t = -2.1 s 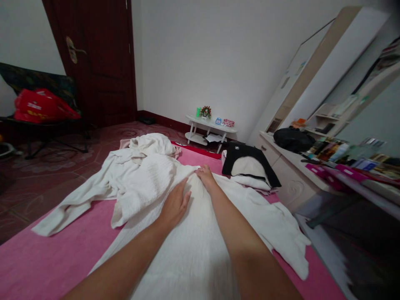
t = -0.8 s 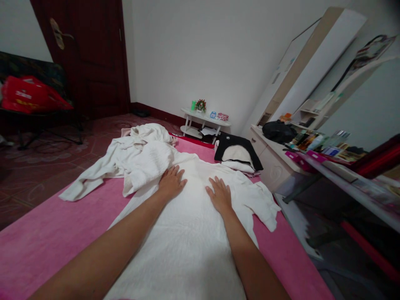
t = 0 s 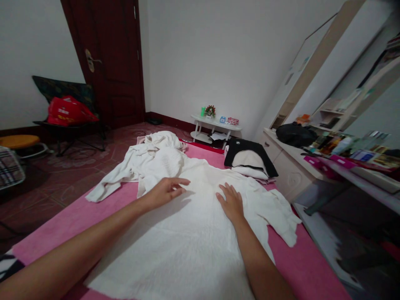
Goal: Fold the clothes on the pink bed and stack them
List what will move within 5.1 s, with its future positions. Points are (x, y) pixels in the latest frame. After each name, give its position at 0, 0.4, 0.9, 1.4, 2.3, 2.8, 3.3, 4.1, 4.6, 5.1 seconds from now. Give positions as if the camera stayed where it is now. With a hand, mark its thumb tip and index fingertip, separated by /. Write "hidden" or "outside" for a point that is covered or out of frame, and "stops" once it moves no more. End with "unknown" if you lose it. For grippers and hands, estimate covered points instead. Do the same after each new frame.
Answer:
white short-sleeved cardigan: (195, 223) (193, 220) (195, 219) (197, 220) (197, 220) (218, 223) (224, 224) (219, 206) (216, 205) (220, 211)
left hand: (183, 190)/(189, 183) (154, 167)/(147, 154) (156, 166)/(148, 166) (180, 139)/(180, 139) (144, 233)/(141, 236) (189, 255)/(192, 245) (214, 213)/(216, 205) (210, 202)/(209, 188) stops
right hand: (219, 194)/(220, 186) (219, 194)/(220, 186) (220, 194)/(221, 186) (221, 193)/(222, 186) (211, 177)/(212, 180) (246, 174)/(246, 174) (246, 191)/(250, 188) (205, 163)/(208, 161) (210, 165)/(207, 159) (207, 172)/(208, 166)

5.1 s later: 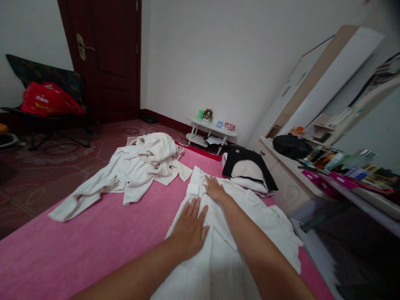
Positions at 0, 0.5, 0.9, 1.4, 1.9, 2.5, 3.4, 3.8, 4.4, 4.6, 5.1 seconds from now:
white short-sleeved cardigan: (219, 233) (211, 243) (211, 241) (213, 241) (213, 242) (212, 245) (222, 247) (227, 247) (222, 250) (224, 245) (225, 244)
left hand: (209, 226)/(208, 207) (193, 210)/(201, 204) (186, 195)/(191, 180) (199, 189)/(202, 185) (187, 194)/(189, 191) (184, 199)/(184, 203) (202, 207)/(212, 200) (201, 207)/(211, 200) (190, 182)/(194, 183) (197, 186)/(195, 183) (214, 195)/(215, 190)
right hand: (205, 184)/(206, 176) (205, 197)/(202, 191) (206, 197)/(203, 193) (208, 197)/(203, 194) (208, 197)/(204, 194) (208, 198)/(204, 195) (233, 197)/(229, 188) (242, 216)/(248, 218) (192, 245)/(194, 217) (202, 252)/(196, 229) (195, 259)/(187, 250)

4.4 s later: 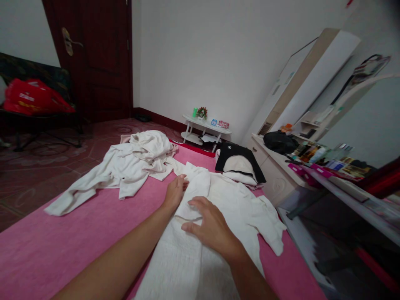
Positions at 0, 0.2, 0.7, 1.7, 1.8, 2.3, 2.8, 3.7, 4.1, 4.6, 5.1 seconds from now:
white short-sleeved cardigan: (211, 232) (214, 229) (216, 228) (214, 237) (214, 237) (210, 243) (210, 244) (206, 242) (203, 240) stops
left hand: (183, 175)/(187, 176) (190, 179)/(188, 176) (206, 186)/(208, 183) (197, 186)/(203, 184) (202, 195)/(205, 188) (198, 217)/(203, 202) (197, 217)/(202, 202) (183, 192)/(184, 191) (181, 183)/(180, 186) (175, 175)/(175, 174) (198, 208)/(200, 194)
right hand: (184, 228)/(186, 205) (194, 235)/(189, 216) (188, 242)/(180, 234) (206, 240)/(206, 235) (206, 240)/(206, 235) (241, 221)/(239, 215) unknown

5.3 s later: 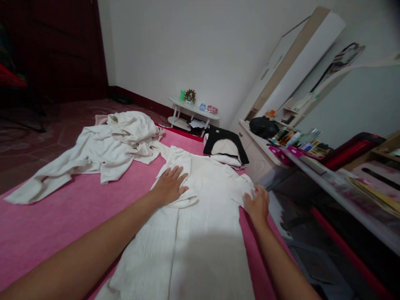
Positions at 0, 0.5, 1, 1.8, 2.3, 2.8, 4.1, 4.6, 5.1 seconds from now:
white short-sleeved cardigan: (194, 213) (194, 213) (189, 214) (191, 218) (182, 211) (182, 204) (178, 206) (183, 218) (185, 212)
left hand: (187, 187)/(188, 175) (187, 186)/(192, 181) (185, 173)/(183, 162) (200, 148)/(196, 149) (167, 178)/(168, 174) (164, 182)/(172, 181) (161, 168)/(157, 172) (204, 202)/(207, 206) (197, 199)/(199, 177)
right hand: (245, 194)/(248, 188) (243, 172)/(247, 166) (229, 238)/(231, 216) (222, 248)/(219, 223) (223, 184)/(222, 181) (214, 169)/(213, 164) (184, 171)/(184, 162) (209, 162)/(198, 164) (194, 154)/(194, 157)

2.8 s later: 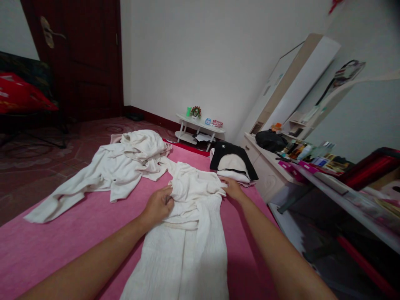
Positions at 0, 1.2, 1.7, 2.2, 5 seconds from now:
white short-sleeved cardigan: (189, 227) (185, 229) (190, 244) (193, 237) (188, 239)
left hand: (171, 202)/(179, 201) (169, 188)/(165, 191) (212, 227)/(216, 231) (205, 221)/(207, 197) (183, 206)/(196, 204)
right hand: (222, 186)/(220, 181) (191, 189)/(191, 179) (216, 181)/(206, 181) (201, 171)/(201, 174) (246, 254)/(241, 237)

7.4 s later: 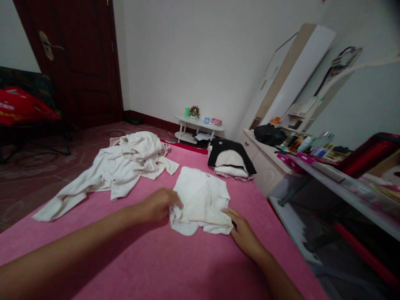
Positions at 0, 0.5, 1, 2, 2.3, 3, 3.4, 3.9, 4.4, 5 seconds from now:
white short-sleeved cardigan: (201, 201) (201, 200) (200, 203) (200, 207) (197, 205) (200, 205) (200, 204) (221, 131) (233, 149) (231, 151)
left hand: (169, 207)/(184, 207) (191, 204)/(193, 204) (211, 211)/(209, 183) (192, 230)/(196, 202) (175, 204)/(175, 209) (176, 202)/(181, 192) (177, 197)/(178, 187) (176, 189)/(173, 179) (179, 193)/(177, 181) (178, 193)/(177, 182)
right hand: (228, 221)/(221, 214) (227, 223)/(219, 216) (211, 206)/(212, 213) (209, 202)/(215, 190) (215, 206)/(228, 196) (206, 182)/(208, 174) (206, 183)/(205, 179) (233, 127)/(236, 125) (255, 149)/(258, 147) (224, 157)/(227, 151)

